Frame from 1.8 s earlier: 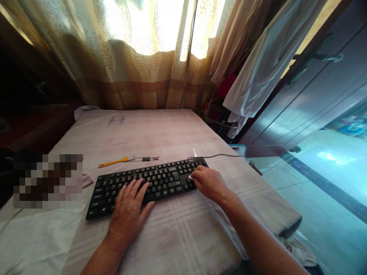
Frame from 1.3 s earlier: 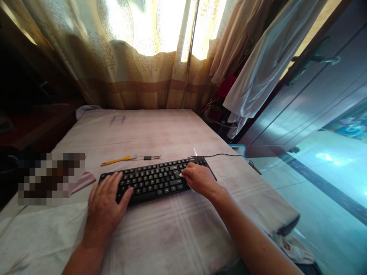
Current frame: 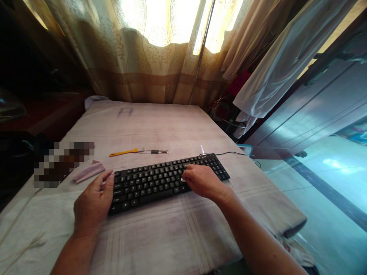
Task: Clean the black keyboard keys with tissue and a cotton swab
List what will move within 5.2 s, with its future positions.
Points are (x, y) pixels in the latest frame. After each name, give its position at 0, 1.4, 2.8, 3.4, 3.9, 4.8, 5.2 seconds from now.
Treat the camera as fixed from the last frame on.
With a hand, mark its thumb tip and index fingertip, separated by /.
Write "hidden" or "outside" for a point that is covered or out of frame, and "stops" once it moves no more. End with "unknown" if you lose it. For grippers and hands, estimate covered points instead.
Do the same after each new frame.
black keyboard: (169, 182) (171, 180) (172, 179) (172, 179) (174, 178) (179, 186) (179, 186)
white tissue: (183, 179) (161, 185) (152, 175) (132, 182) (172, 159) (120, 181) (125, 181)
left hand: (111, 176)/(111, 173) (101, 177)/(109, 173) (109, 180)/(113, 173) stops
right hand: (186, 178)/(185, 182) (162, 185)/(161, 188) (157, 176)/(151, 177) (136, 182)/(130, 184) (170, 155)/(166, 154) (123, 180)/(120, 182) (128, 178)/(128, 182)

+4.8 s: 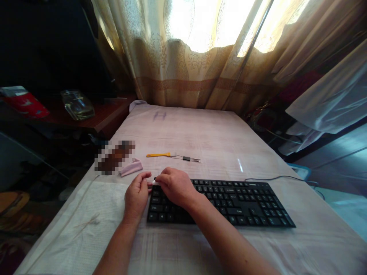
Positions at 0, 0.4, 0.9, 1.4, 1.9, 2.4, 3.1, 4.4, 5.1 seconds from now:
white tissue: (156, 183) (160, 183) (162, 183) (211, 188) (214, 188) (212, 188) (214, 186) (163, 184) (163, 182)
smartphone with brown back: (115, 157) (115, 157) (115, 157) (116, 155) (117, 154) (106, 152) (115, 151) (116, 156) (116, 156)
left hand: (145, 179)/(150, 174) (144, 179)/(150, 174) (145, 179)/(150, 174) (123, 160)/(114, 155) (125, 158)/(117, 151) (104, 144)/(115, 149) (124, 150)/(116, 147) (161, 217)/(158, 177) (161, 210)/(158, 178)
right hand: (159, 182)/(156, 183) (163, 181)/(162, 185) (165, 181)/(163, 184) (212, 180)/(207, 179) (216, 181)/(210, 180) (215, 181)/(209, 181) (217, 180)/(213, 179) (168, 184)/(163, 186) (167, 187)/(166, 186)

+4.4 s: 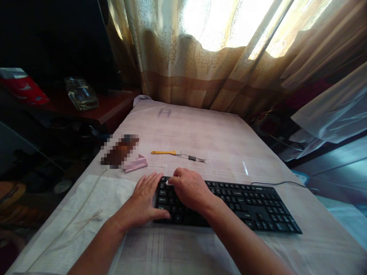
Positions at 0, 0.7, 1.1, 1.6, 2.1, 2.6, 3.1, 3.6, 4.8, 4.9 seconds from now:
white tissue: (169, 183) (170, 181) (180, 180) (195, 181) (182, 182) (202, 182) (221, 183) (219, 181) (239, 185) (243, 185)
left hand: (166, 216)/(164, 175) (167, 210)/(164, 176) (166, 208)/(163, 176) (164, 203)/(162, 175) (164, 200)/(163, 176) (162, 197)/(161, 175) (161, 196)/(161, 175) (160, 196)/(160, 175) (159, 194)/(159, 174) (159, 193)/(159, 174)
right hand: (175, 183)/(170, 185) (173, 186)/(172, 185) (183, 188)/(181, 186) (199, 186)/(194, 186) (183, 188)/(180, 187) (208, 188)/(201, 186) (228, 186)/(220, 186) (224, 188)/(217, 187) (248, 190)/(237, 189) (251, 189)/(240, 188)

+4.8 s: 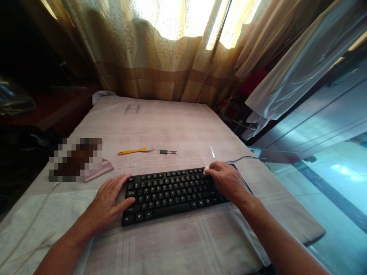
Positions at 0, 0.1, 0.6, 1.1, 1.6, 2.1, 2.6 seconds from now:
black keyboard: (186, 192) (186, 192) (186, 192) (186, 192) (193, 199) (184, 207) (182, 208)
white tissue: (206, 170) (209, 168) (212, 165) (210, 170) (238, 178) (229, 186) (225, 179)
left hand: (130, 197)/(129, 176) (130, 196)/(129, 176) (127, 189)/(129, 176) (128, 188)/(129, 176) (128, 187)/(130, 181) (115, 183)/(119, 187) (114, 182)/(118, 187)
right hand: (213, 172)/(205, 173) (216, 170)/(208, 171) (216, 170)/(208, 169) (213, 177)/(211, 178) (238, 170)/(232, 167) (230, 179)/(225, 175) (229, 184)/(224, 177)

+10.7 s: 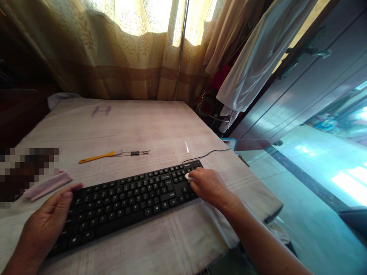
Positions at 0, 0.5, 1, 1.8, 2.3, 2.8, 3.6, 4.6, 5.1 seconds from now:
white tissue: (188, 176) (192, 186) (197, 190) (181, 184) (179, 185) (180, 193) (189, 186) (180, 193) (162, 194)
right hand: (193, 180)/(189, 179) (197, 187)/(192, 189) (195, 185)/(192, 184) (186, 184)/(180, 186) (187, 185)/(180, 187) (187, 189)/(180, 193) (196, 187)/(189, 189) (184, 193)/(179, 196) (165, 196)/(162, 196)

